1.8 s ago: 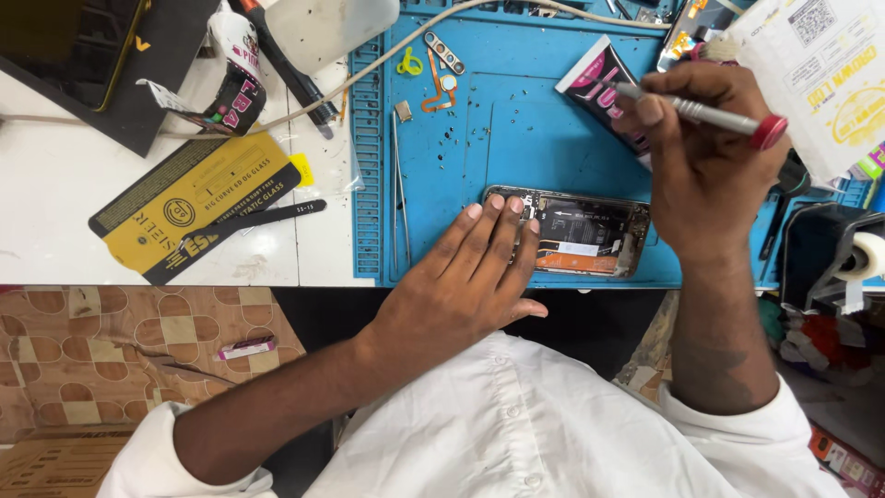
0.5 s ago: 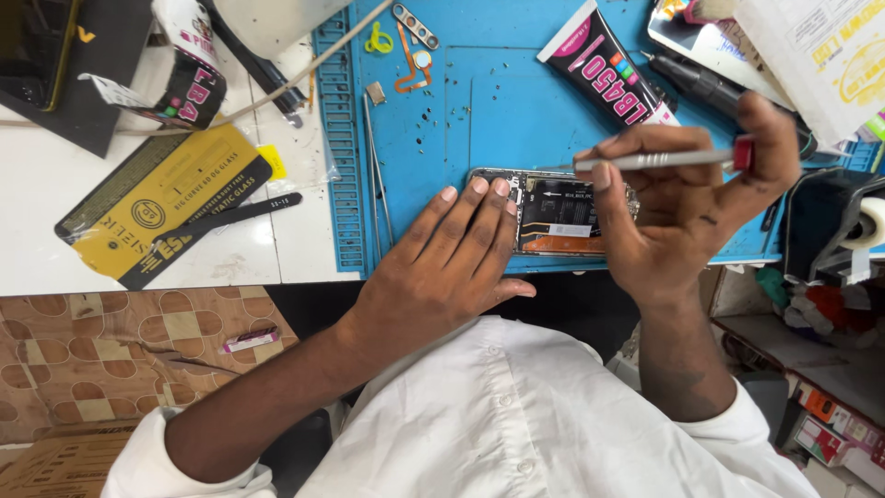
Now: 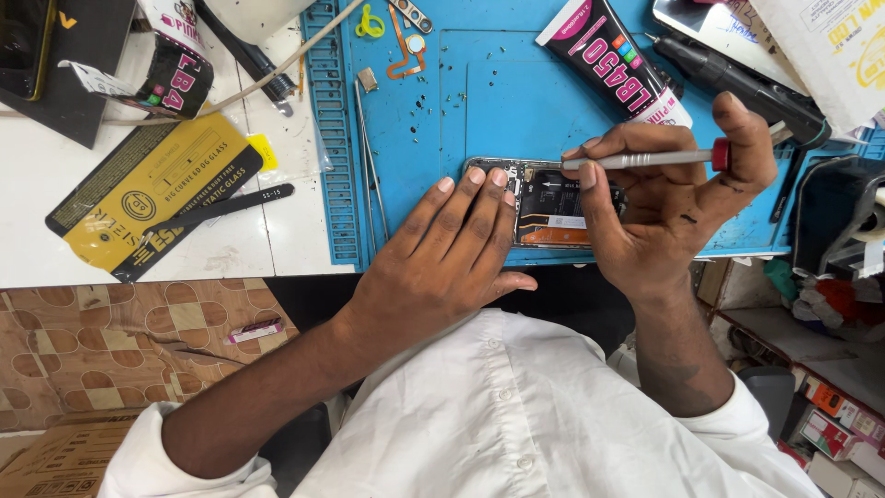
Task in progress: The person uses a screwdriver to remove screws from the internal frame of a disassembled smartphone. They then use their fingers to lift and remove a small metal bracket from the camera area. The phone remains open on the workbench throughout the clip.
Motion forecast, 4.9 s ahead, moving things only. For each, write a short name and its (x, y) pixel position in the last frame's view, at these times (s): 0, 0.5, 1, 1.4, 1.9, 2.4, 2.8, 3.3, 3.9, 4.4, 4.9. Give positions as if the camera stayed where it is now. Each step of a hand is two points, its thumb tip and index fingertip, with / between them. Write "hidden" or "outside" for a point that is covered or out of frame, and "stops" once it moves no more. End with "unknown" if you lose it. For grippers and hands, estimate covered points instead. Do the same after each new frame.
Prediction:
silver precision screwdriver with red cap: (633, 160) (633, 160) (632, 162) (630, 171) (626, 172) (578, 202) (581, 179) (590, 184) (595, 165) (592, 187) (646, 145)
right hand: (591, 158)/(714, 119) (590, 159)/(715, 121) (590, 159)/(719, 122) (591, 166)/(715, 135) (585, 168)/(703, 143) (534, 185)/(559, 154) (552, 181)/(619, 155) (548, 204)/(604, 168) (540, 169)/(616, 135) (562, 213)/(614, 165) (591, 142)/(672, 106)

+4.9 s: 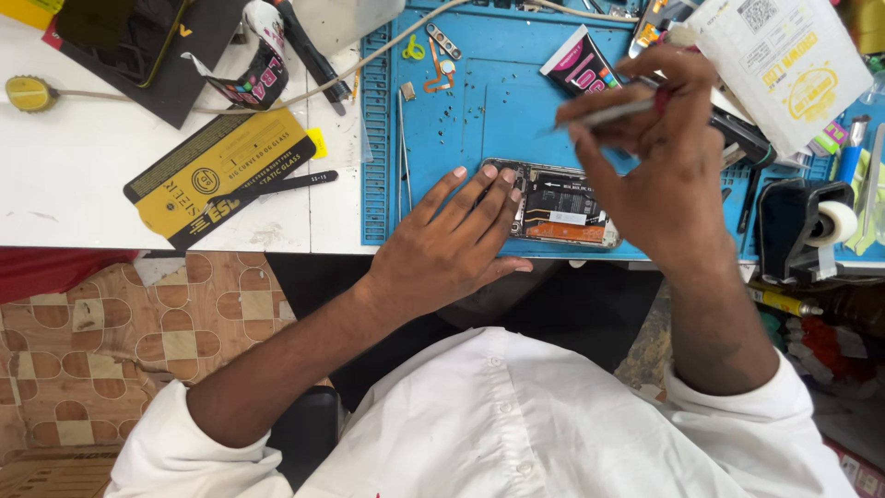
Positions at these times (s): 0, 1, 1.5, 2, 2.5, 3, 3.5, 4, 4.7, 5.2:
silver precision screwdriver with red cap: (611, 113) (647, 150) (617, 230) (609, 226) (606, 226) (606, 226) (584, 251) (568, 230) (569, 218) (565, 223)
left hand: (527, 267)/(511, 192) (524, 258)/(511, 191) (501, 232)/(512, 192) unknown
right hand: (574, 121)/(624, 78) (613, 147)/(723, 121) (578, 234)/(662, 209) (571, 230)/(650, 204) (568, 229)/(648, 203) (568, 228)/(648, 204) (549, 245)/(606, 233) (538, 232)/(587, 210) (539, 213)/(592, 193) (542, 241)/(583, 216)

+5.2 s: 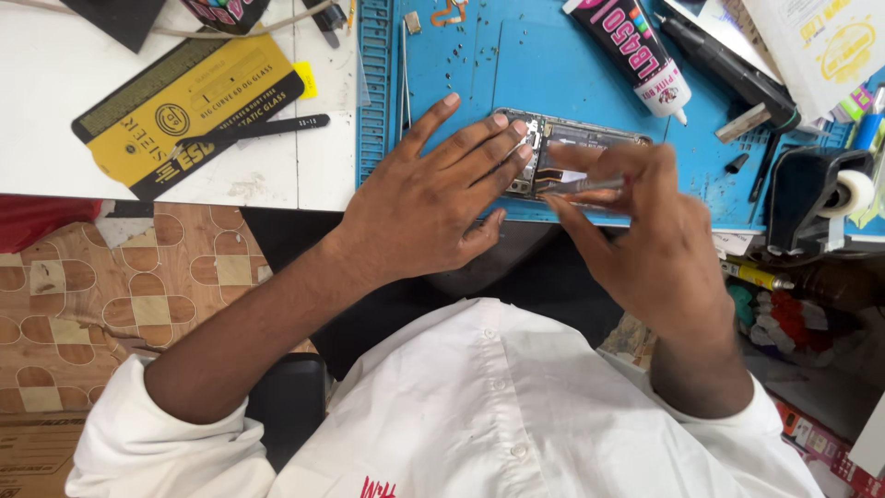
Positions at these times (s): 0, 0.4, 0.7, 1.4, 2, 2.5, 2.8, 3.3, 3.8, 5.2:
silver precision screwdriver with red cap: (584, 185) (586, 184) (651, 13) (651, 126) (600, 188) (598, 185) (594, 189) (547, 211) (548, 209) (548, 190)
left hand: (498, 217)/(517, 157) (497, 220)/(517, 159) (501, 219)/(520, 158) (499, 219)/(515, 149) (496, 211)/(516, 149) (502, 199)/(516, 148) (496, 198)/(515, 148) (499, 207)/(515, 149) (464, 174)/(499, 107) (486, 187)/(502, 111)
right hand: (556, 205)/(605, 178) (558, 196)/(598, 151) (615, 12)/outside (614, 122)/(724, 92) (563, 192)/(652, 157) (564, 190)/(652, 154) (558, 193)/(645, 161) (524, 211)/(559, 219) (526, 208)/(563, 191) (520, 190)/(568, 167)

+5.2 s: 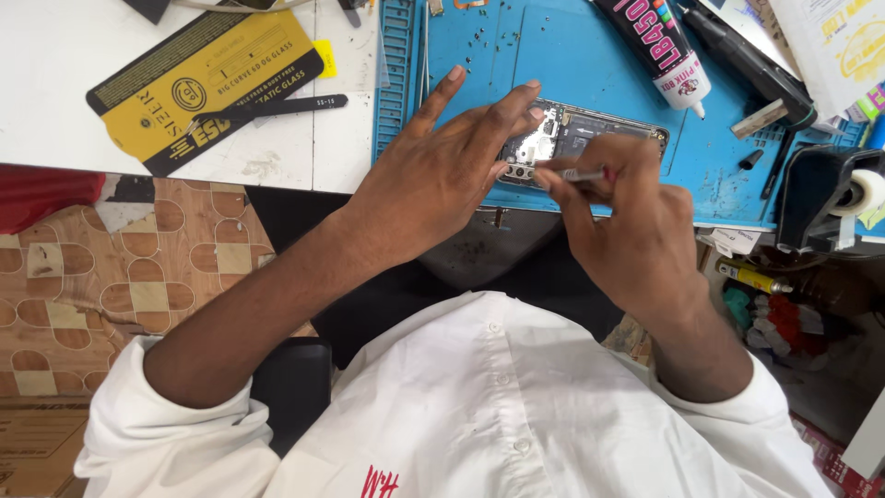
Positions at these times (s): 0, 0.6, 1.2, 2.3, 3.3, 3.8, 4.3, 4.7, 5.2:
silver precision screwdriver with red cap: (571, 174) (584, 166) (597, 156) outside (607, 148) (602, 146) (601, 147) (602, 148) (604, 161)
left hand: (504, 171)/(527, 92) (505, 166)/(526, 118) (499, 177)/(515, 136) (508, 164)/(513, 129) (494, 161)/(508, 107) (500, 167)/(508, 107) (501, 178)/(509, 109) (510, 171)/(502, 97) (506, 184)/(506, 101)
right hand: (542, 175)/(594, 150) (548, 170)/(605, 142) (564, 170)/(622, 132) outside (575, 154)/(657, 114) (570, 153)/(652, 112) (568, 155)/(650, 113) (573, 154)/(657, 116) (574, 164)/(661, 124)

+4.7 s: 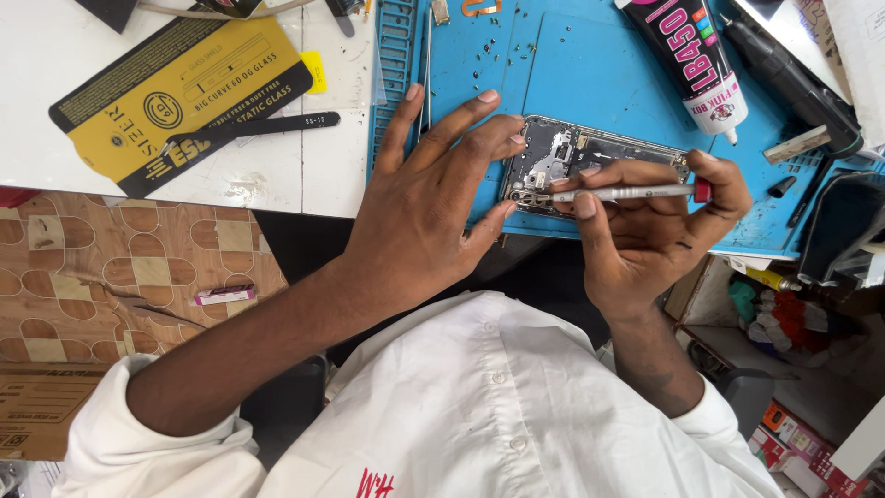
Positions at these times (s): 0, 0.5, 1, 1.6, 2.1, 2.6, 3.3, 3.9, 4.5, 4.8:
silver precision screwdriver with red cap: (618, 192) (619, 208) (617, 209) (619, 195) (621, 193) (681, 205) (692, 200) (681, 199) (632, 191) (687, 170)
left hand: (513, 208)/(509, 131) (509, 220)/(514, 135) (507, 223)/(518, 140) (500, 188)/(528, 102) (498, 194)/(496, 68) (486, 189)/(480, 36) (492, 173)/(511, 3) (470, 144)/(582, 6) (528, 242)/(545, 208) (469, 192)/(482, 164)
right hand: (585, 192)/(686, 168) (585, 202)/(690, 179) (579, 206)/(679, 181) (587, 191)/(687, 165) (588, 187)/(684, 165) (655, 200)/(772, 186) (670, 193)/(768, 176) (658, 191)/(755, 176) (601, 191)/(712, 140) (663, 164)/(797, 143)

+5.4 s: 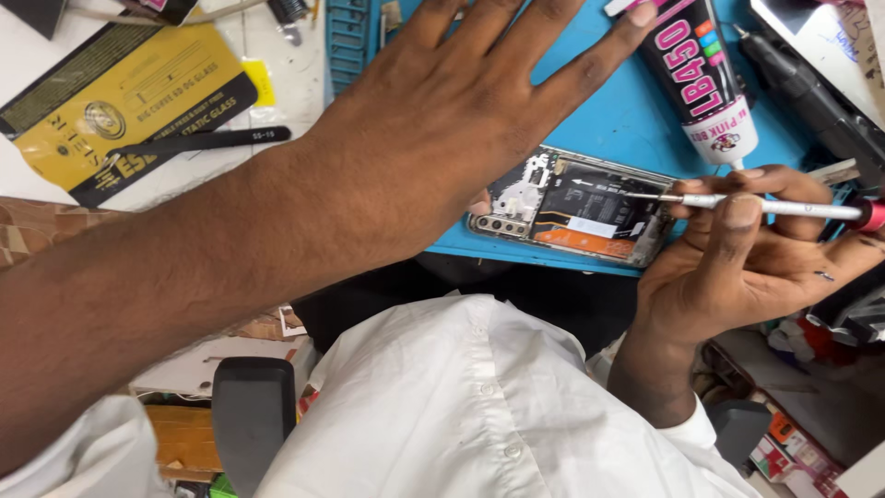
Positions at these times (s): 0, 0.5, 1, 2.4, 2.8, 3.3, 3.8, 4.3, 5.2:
silver precision screwdriver with red cap: (758, 206) (681, 253) (658, 263) (616, 297) (600, 307) (613, 306) (613, 308) (625, 296) (559, 317)
left hand: (459, 112)/(642, 26) (479, 146)/(590, 86) (479, 215)/(495, 188) (461, 208)/(471, 198) (462, 216)/(480, 201) (460, 211)/(479, 199) (456, 215)/(476, 201) (454, 218)/(466, 212) (458, 216)/(467, 209)
right hand: (747, 199)/(874, 207) (635, 242)/(782, 225) (610, 253)/(746, 257) (588, 264)/(658, 305) (565, 286)/(627, 313) (573, 295)/(635, 329) (589, 290)/(689, 305) (594, 281)/(670, 303) (537, 307)/(578, 342)

